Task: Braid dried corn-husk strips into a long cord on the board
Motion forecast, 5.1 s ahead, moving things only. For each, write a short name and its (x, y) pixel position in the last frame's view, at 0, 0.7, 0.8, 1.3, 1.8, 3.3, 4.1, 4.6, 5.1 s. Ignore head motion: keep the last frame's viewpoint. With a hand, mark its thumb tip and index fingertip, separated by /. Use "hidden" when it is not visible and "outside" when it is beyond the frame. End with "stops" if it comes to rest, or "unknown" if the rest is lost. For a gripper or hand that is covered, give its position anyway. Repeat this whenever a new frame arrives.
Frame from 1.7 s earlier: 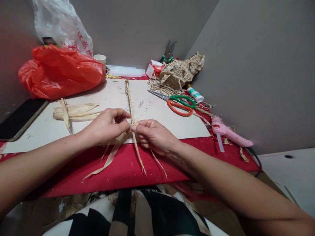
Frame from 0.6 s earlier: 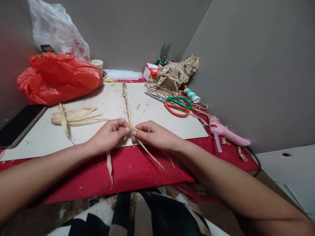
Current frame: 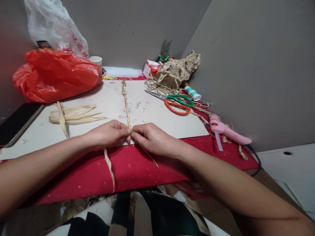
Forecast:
braided corn-husk cord: (127, 110) (126, 110) (125, 110) (123, 114) (112, 97) (121, 109) (113, 112) (115, 109) (118, 109)
long corn-husk strip: (62, 119) (62, 119) (62, 119) (62, 119) (62, 119) (143, 155) (127, 174) (126, 170) (123, 170)
left hand: (133, 132)/(130, 142) (131, 133)/(124, 141) (130, 132)/(119, 138) (134, 132)/(129, 139) (126, 137)/(128, 143) (133, 127)/(132, 140) (123, 123)/(124, 130) (123, 121)/(125, 129) (127, 123)/(127, 130)
right hand: (134, 135)/(134, 144) (131, 139)/(135, 150) (129, 142)/(134, 151) (132, 169)/(140, 178) (72, 113)/(75, 115) (135, 155)/(146, 156) (119, 167)/(130, 174) (121, 153)/(126, 159) (123, 149)/(128, 159)

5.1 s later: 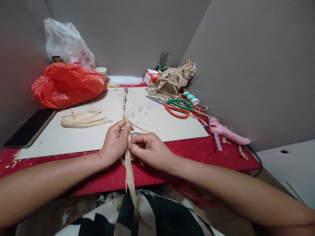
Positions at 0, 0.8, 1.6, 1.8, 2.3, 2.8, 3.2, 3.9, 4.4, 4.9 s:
braided corn-husk cord: (124, 113) (122, 112) (123, 113) (129, 120) (127, 113) (131, 112) (131, 113) stops
long corn-husk strip: (129, 169) (146, 143) (157, 166) (141, 134) (87, 125) stops
narrow torn corn-husk strip: hidden (170, 162) (163, 139) (161, 130) (147, 113) (166, 163) (162, 168) (145, 164) (137, 162) (133, 164)
left hand: (132, 124)/(132, 131) (130, 123)/(131, 130) (132, 124)/(132, 132) (136, 126)/(135, 135) (135, 125)/(135, 134) (137, 126)/(134, 138) (139, 125)/(141, 135) (140, 126)/(140, 133) (143, 130)/(135, 141) (138, 136)/(135, 142)
right hand: (129, 148)/(134, 156) (165, 110)/(165, 119) (147, 159)/(151, 166) (125, 109)/(136, 117) (133, 108)/(134, 121) (138, 130)/(138, 144) (136, 135)/(134, 148) (141, 135)/(148, 147) (135, 131)/(140, 140) (134, 131)/(137, 139)

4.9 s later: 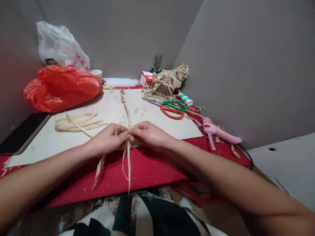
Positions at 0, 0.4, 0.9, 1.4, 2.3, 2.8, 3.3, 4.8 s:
left hand: (134, 139)/(131, 145) (136, 140)/(139, 142) (131, 132)/(131, 131) (132, 138)/(132, 141) (136, 137)/(130, 144) (135, 140)/(133, 148) (137, 138)/(131, 146) (127, 151)/(128, 149)
right hand: (130, 133)/(133, 141) (130, 135)/(139, 140) (131, 136)/(134, 141) (132, 137)/(136, 142) (138, 138)/(142, 146) (133, 141)/(134, 149) (133, 155)/(137, 157) (129, 137)/(139, 144)

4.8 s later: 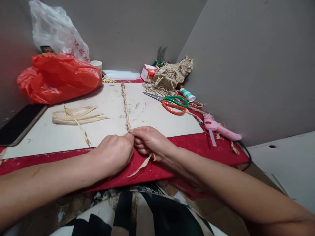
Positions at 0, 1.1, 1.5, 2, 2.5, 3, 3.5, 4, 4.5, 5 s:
long corn-husk strip: (79, 124) (79, 124) (79, 124) (79, 124) (79, 124) (79, 124) (79, 124) (55, 134) (90, 154) (97, 162)
left hand: (127, 145)/(127, 144) (133, 135)/(132, 141) (136, 133)/(133, 141) (136, 133)/(132, 141) (140, 132)/(133, 137) (138, 134)/(130, 140) (79, 107)/(71, 115) (68, 109)/(64, 109) (121, 126)/(116, 128) (136, 132)/(131, 131)
right hand: (129, 131)/(140, 138) (134, 135)/(136, 141) (135, 134)/(135, 142) (133, 141)/(136, 151) (141, 126)/(144, 135) (130, 131)/(139, 139) (132, 128)/(143, 135) (132, 129)/(142, 135) (133, 127)/(142, 134) (134, 126)/(141, 133)

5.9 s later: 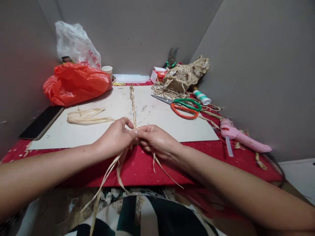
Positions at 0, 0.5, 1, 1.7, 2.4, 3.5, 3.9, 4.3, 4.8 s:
left hand: (136, 135)/(136, 130) (137, 145)/(143, 121) (136, 129)/(134, 126) (140, 137)/(137, 140) (139, 128)/(140, 136) (140, 133)/(138, 143) (139, 134)/(136, 143) (138, 134)/(132, 144) (140, 137)/(134, 146)
right hand: (132, 132)/(137, 140) (132, 136)/(142, 141) (138, 133)/(134, 125) (137, 133)/(136, 117) (139, 128)/(135, 115) (140, 136)/(134, 115) (140, 137)/(134, 116) (143, 135)/(135, 132) (139, 146)/(139, 155)

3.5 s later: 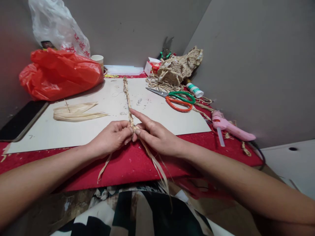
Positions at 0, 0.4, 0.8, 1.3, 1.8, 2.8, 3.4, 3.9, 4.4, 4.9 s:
left hand: (137, 129)/(135, 139) (135, 130)/(133, 140) (134, 130)/(129, 141) (137, 132)/(131, 143) (138, 133)/(131, 142) (132, 137)/(132, 144) (126, 146)/(122, 147) (136, 159)/(131, 158) (133, 136)/(131, 142) (135, 134)/(136, 145)
right hand: (137, 132)/(129, 109) (137, 133)/(129, 110) (139, 130)/(131, 127) (136, 142)/(137, 152) (133, 153)/(137, 160) (131, 134)/(139, 142) (130, 136)/(144, 142) (130, 137)/(130, 144) (133, 136)/(135, 142) (132, 137)/(136, 146)

